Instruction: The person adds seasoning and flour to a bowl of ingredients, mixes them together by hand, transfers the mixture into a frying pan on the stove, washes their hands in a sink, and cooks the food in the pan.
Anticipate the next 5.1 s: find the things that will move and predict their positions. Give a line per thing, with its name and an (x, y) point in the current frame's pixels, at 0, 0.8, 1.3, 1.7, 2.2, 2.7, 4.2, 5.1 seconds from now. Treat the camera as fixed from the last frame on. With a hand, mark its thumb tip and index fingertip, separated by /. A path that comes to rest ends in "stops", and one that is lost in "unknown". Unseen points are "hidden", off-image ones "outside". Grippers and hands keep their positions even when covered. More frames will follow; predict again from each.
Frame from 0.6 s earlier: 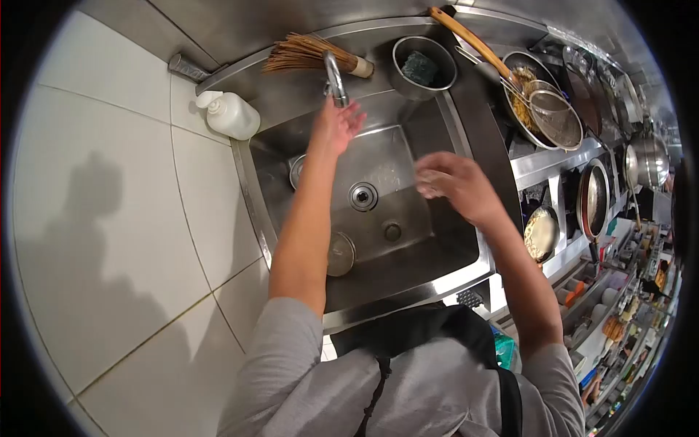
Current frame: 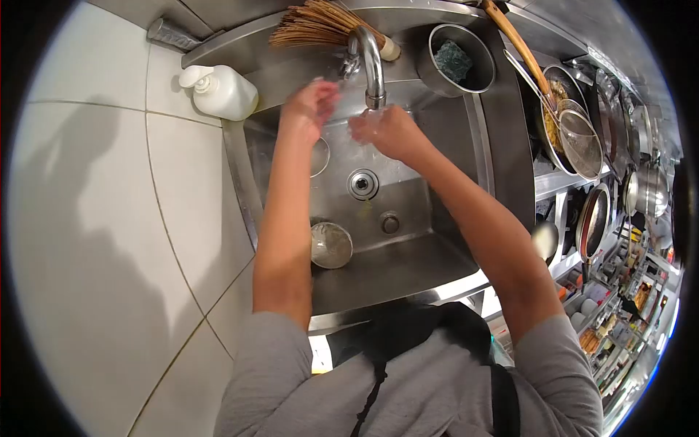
black frying pan with batter: (544, 240) (544, 240) (544, 240) (544, 240) (544, 240) (540, 251) (535, 257) (536, 246)
curved chrome faucet: (371, 63) (371, 63) (371, 63) (323, 42) (353, 35) (328, 29) stops
left hand: (320, 78)/(328, 85) (359, 123)/(375, 125) (363, 115)/(360, 117) (350, 94)/(331, 82) (389, 143)/(392, 101) (441, 355)/(439, 335) (376, 378)/(369, 372) (491, 325)/(487, 319)
right hand: (356, 127)/(359, 130) (343, 143)/(344, 123) (364, 114)/(345, 119) (395, 136)/(392, 145) (467, 337)/(468, 330) (537, 294)/(528, 298) (532, 300)/(532, 296) (548, 292)/(542, 283)

